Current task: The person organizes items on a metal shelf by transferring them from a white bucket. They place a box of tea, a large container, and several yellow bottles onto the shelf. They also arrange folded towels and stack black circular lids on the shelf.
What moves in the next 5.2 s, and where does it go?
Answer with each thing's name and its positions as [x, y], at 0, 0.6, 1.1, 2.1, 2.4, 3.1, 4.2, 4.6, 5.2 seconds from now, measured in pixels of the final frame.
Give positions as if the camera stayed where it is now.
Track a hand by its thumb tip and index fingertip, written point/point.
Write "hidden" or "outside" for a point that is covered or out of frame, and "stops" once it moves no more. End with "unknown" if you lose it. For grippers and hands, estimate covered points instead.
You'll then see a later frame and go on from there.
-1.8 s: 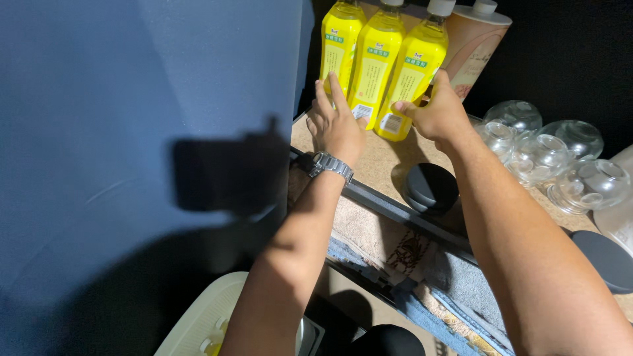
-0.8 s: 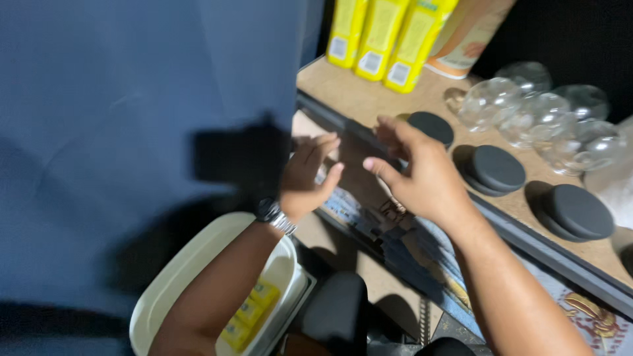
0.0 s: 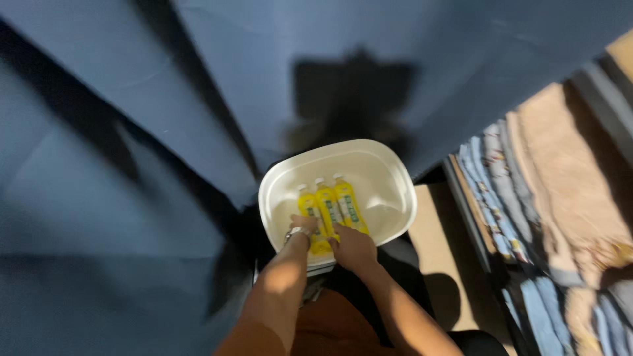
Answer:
yellow bottle with white cap: [311, 214] [306, 212] [322, 209] outside outside outside outside stops
left hand: [311, 218]/[298, 220] [319, 221]/[301, 222] [337, 218]/[330, 216] outside outside outside [460, 151]/[460, 132] [359, 197]/[347, 203] [354, 218]/[335, 219]
right hand: [329, 237]/[335, 224] [326, 242]/[333, 228] [332, 243]/[344, 221] outside outside outside [517, 138]/[523, 133] [376, 228]/[375, 220] [362, 229]/[364, 224]

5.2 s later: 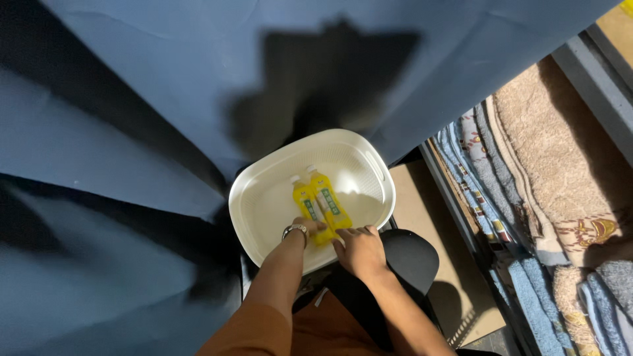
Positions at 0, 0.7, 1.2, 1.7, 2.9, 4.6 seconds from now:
yellow bottle with white cap: [310, 210] [314, 208] [396, 192] outside outside hidden
yellow bottle with white cap: [329, 202] [329, 202] [329, 202] [329, 202] [329, 202] [343, 210]
left hand: [327, 222]/[309, 225] [328, 222]/[316, 217] [393, 232]/[381, 194] outside outside [335, 254]/[354, 203]
right hand: [335, 240]/[337, 233] [331, 249]/[338, 226] [386, 241]/[405, 216] outside outside [346, 213]/[353, 214]

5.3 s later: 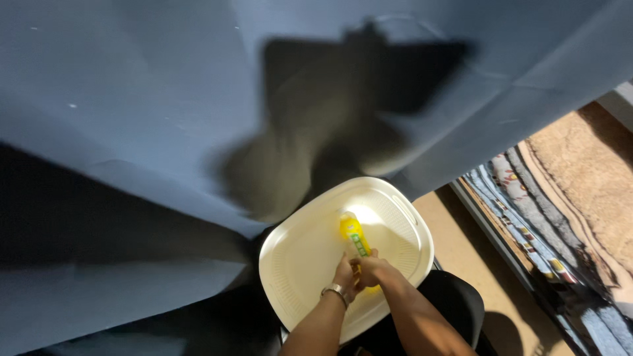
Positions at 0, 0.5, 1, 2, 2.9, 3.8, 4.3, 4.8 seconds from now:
yellow bottle with white cap: [358, 245] [342, 243] [363, 251] outside outside outside stops
left hand: [346, 250]/[364, 258] [344, 237]/[352, 253] [369, 268]/[367, 242] outside outside outside outside outside
right hand: [364, 282]/[357, 271] [333, 289]/[334, 269] [369, 279]/[374, 254] outside [619, 174]/outside outside outside outside

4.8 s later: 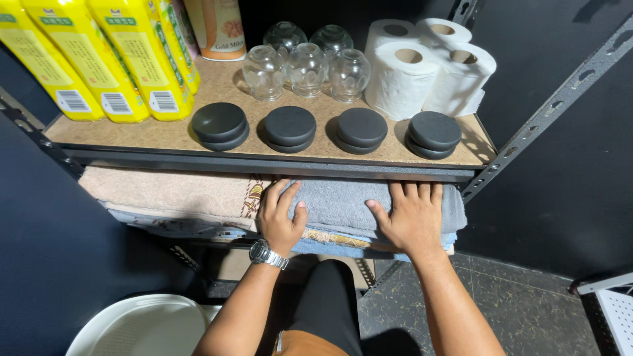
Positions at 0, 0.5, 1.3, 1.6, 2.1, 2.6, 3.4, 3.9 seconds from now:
beige embroidered folded towel: [173, 196] [173, 196] [173, 196] [173, 196] [173, 196] [173, 196] [174, 176] [184, 186]
left hand: [299, 202]/[299, 185] [296, 204]/[293, 186] [296, 204]/[290, 182] [294, 204]/[289, 182] [295, 207]/[289, 186] [249, 228]/[240, 182] [220, 167]/[219, 171] [221, 178]/[218, 172]
right hand: [365, 202]/[392, 179] [366, 207]/[389, 181] [364, 217]/[386, 181] [350, 231]/[379, 189] [354, 235]/[375, 193] [369, 221]/[379, 191] [371, 213]/[382, 190] [361, 223]/[377, 199]

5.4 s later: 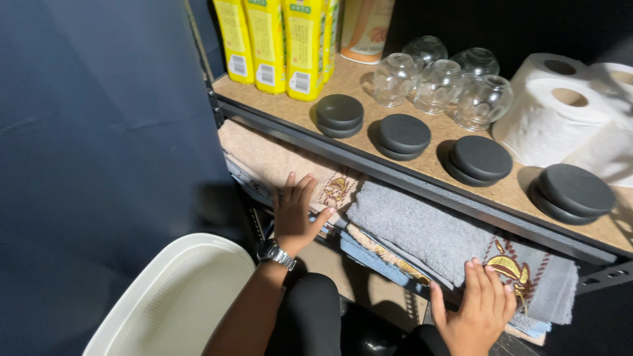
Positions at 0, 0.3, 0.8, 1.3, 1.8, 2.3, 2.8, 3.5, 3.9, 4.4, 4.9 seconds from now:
black round lid: [577, 190] [577, 190] [577, 190] [577, 190] [577, 190] [577, 190] [566, 197] [380, 241] [228, 278] [209, 298] [210, 294]
left hand: [332, 210]/[316, 181] [332, 213]/[317, 185] [335, 215]/[317, 191] [337, 216]/[317, 191] [341, 215]/[320, 188] [512, 294]/[489, 227] [575, 253]/[530, 201] [363, 262]/[352, 221] [210, 279]/[211, 263] [195, 298]/[194, 293] [199, 296]/[197, 292]
right hand: [434, 282]/[468, 265] [435, 286]/[471, 268] [428, 288]/[473, 266] [434, 285]/[475, 266] [434, 290]/[475, 270] [529, 264]/[566, 241] [552, 207]/[616, 181] [367, 270]/[395, 241] [222, 304]/[227, 271] [204, 342]/[220, 323] outside/[225, 331]

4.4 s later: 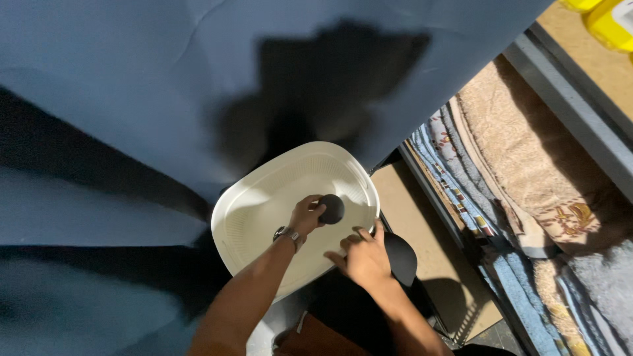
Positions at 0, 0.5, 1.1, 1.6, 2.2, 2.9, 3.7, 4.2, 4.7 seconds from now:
black round lid: [329, 209] [320, 196] [327, 192] [327, 192] [327, 192] [327, 192] [327, 192] [327, 192] hidden
black round lid: outside outside outside outside outside outside [404, 209] [335, 199] [327, 187]
left hand: [324, 205]/[321, 197] [314, 195]/[312, 189] [376, 207]/[365, 190] outside outside outside [392, 214]/[388, 194] [325, 199]/[320, 189] [319, 191]/[315, 184]
right hand: [326, 256]/[341, 245] [320, 271]/[345, 258] [372, 259]/[383, 244] outside outside outside [419, 226]/[429, 213] [347, 204]/[348, 196] [340, 194]/[342, 191]

